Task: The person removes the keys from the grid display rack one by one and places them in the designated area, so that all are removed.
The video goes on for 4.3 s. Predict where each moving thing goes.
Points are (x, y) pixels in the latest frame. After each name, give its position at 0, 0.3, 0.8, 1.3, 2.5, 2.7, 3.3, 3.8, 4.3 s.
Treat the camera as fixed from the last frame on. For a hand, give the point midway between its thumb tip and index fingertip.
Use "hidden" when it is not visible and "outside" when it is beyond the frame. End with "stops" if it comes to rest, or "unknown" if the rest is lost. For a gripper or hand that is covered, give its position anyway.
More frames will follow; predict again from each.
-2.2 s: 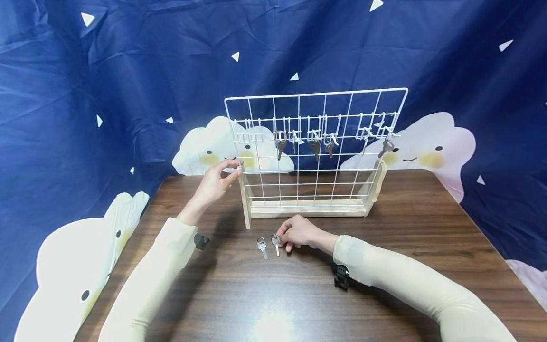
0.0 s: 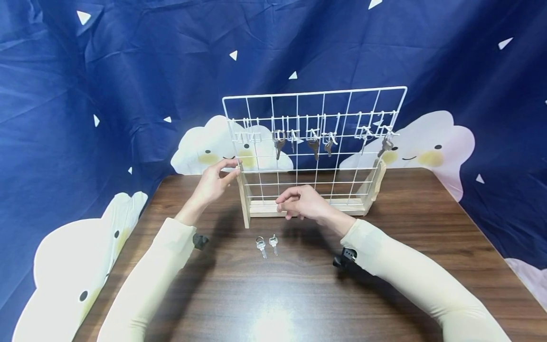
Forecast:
right hand: (283, 205) (285, 199) (285, 188) (284, 174) (288, 152) (287, 152) (284, 154) (283, 152) (281, 149)

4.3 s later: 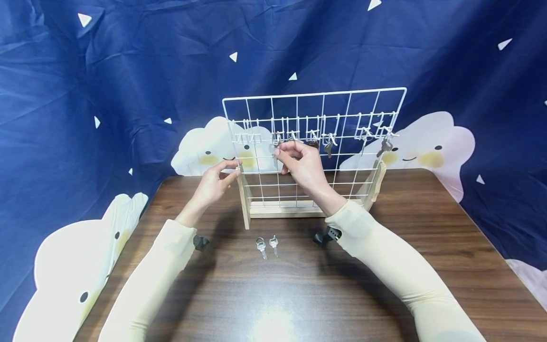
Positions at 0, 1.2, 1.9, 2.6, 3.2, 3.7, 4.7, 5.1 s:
metal key with large ring: (274, 152) (277, 157) (277, 162) (278, 182) (281, 198) (282, 212) (285, 232) (285, 238)
right hand: (281, 150) (284, 156) (286, 160) (288, 177) (290, 194) (291, 208) (293, 228) (294, 234)

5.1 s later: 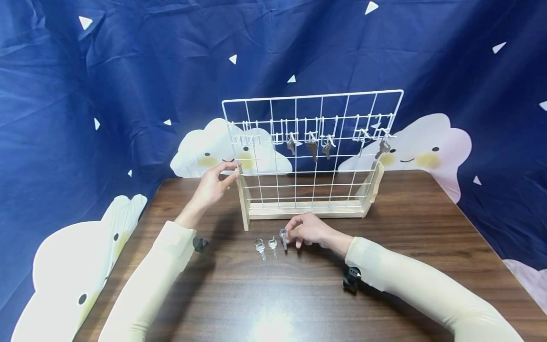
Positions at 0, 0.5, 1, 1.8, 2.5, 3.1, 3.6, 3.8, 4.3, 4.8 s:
right hand: (293, 235) (295, 241) (295, 241) (298, 232) (295, 220) (295, 210) (294, 203) (293, 199) (295, 184) (294, 175)

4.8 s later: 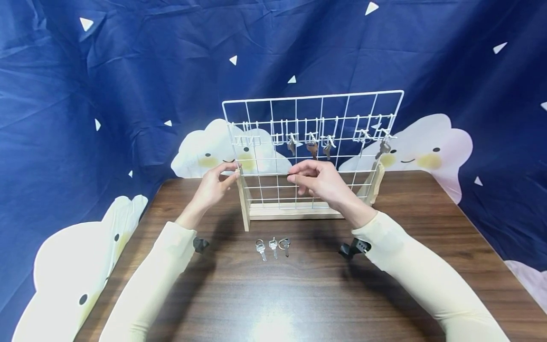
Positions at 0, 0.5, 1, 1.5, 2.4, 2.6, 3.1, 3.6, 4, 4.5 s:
silver key with ring: (291, 147) (291, 147) (291, 147) (291, 147) (290, 150) (290, 150) (290, 154) (291, 156) (294, 157) (295, 158)
right hand: (295, 175) (293, 163) (298, 154) (299, 154) (296, 152) (296, 151) (298, 150) (300, 152) (302, 154) (304, 155)

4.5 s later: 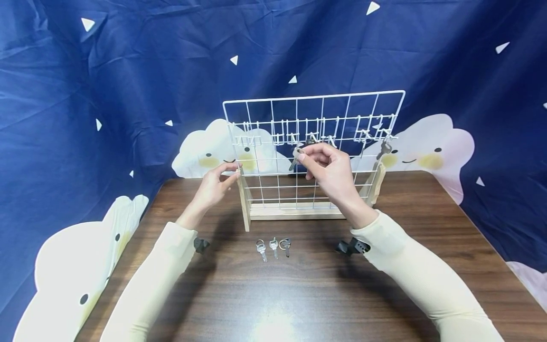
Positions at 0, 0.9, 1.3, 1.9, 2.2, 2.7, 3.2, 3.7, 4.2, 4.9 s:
silver key with ring: (296, 159) (294, 186) (295, 195) (296, 209) (296, 218) (297, 227) (297, 236) (296, 241) stops
right hand: (305, 156) (303, 180) (304, 189) (304, 205) (306, 212) (306, 222) (305, 232) (306, 238) (308, 242) (309, 235)

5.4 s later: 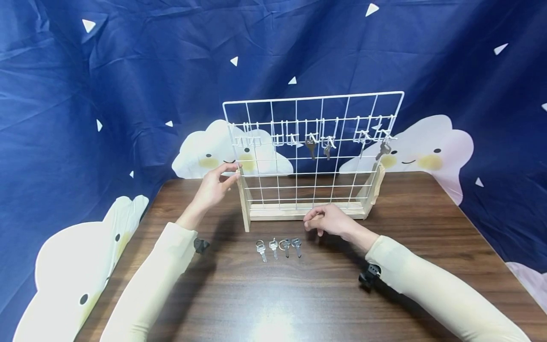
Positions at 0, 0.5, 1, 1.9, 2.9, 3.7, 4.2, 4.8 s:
right hand: (311, 223) (314, 212) (317, 197) (322, 175) (322, 151) (317, 147) (317, 147) (319, 152)

